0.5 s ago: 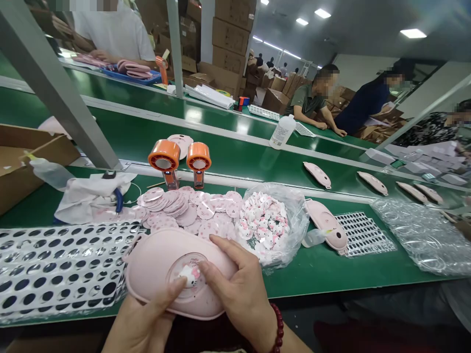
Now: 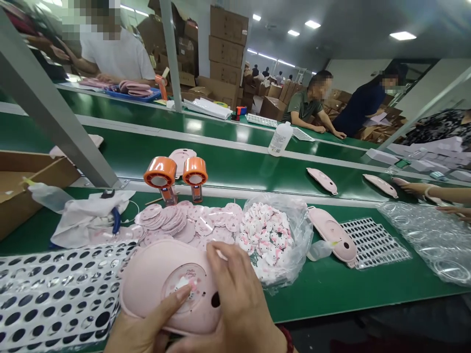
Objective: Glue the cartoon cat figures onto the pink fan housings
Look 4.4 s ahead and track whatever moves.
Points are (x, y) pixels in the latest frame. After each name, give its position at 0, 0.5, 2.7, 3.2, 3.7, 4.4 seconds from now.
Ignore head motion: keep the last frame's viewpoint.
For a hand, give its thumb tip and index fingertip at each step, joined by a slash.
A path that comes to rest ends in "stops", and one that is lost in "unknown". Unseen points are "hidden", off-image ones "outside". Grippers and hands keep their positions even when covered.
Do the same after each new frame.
pink oval fan housing: (173, 287) (241, 159) (254, 186) stops
pink oval fan housing: (182, 160) (182, 160) hidden hidden (141, 309) (147, 304)
round pink patterned disc: hidden (192, 280) (197, 285) (193, 282) (160, 300) (170, 294)
right hand: (177, 311)/(206, 248) (237, 170)/(253, 163) (200, 296)/(200, 285) (205, 288)/(194, 291) (157, 333)/(140, 286) (161, 310)/(169, 296)

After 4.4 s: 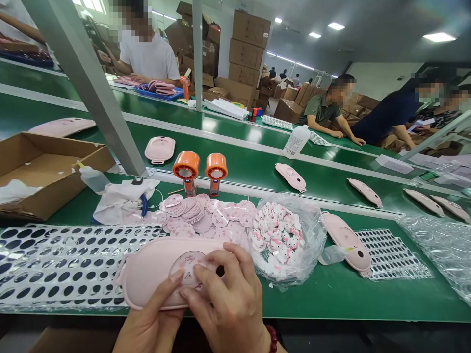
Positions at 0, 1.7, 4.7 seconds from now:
small clear glue bottle: (333, 255) (334, 261) (335, 241)
pink oval fan housing: (177, 274) (212, 260) (218, 257)
round pink patterned disc: (190, 272) (207, 268) (216, 266)
left hand: (177, 278)/(175, 250) (210, 253)/(186, 235) (225, 258)/(202, 236)
right hand: (188, 281)/(193, 270) (323, 263)/(332, 248) (258, 245)/(261, 245)

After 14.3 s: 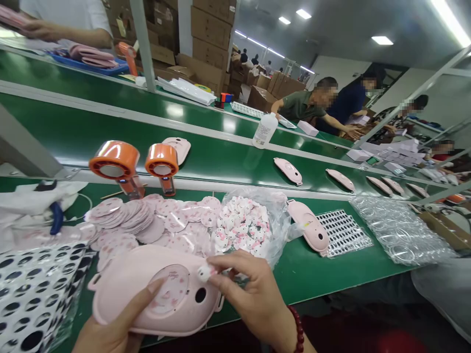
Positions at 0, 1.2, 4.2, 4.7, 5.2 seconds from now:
pink oval fan housing: hidden outside (249, 172) stops
white cartoon cat figure: (205, 272) (140, 330) hidden hidden hidden
round pink patterned disc: hidden hidden (185, 248) (177, 274) (117, 329)
right hand: (209, 276)/(204, 266) (150, 324)/(156, 283) (175, 266)/(170, 272) (180, 274)/(164, 270) (123, 334)/(112, 324)

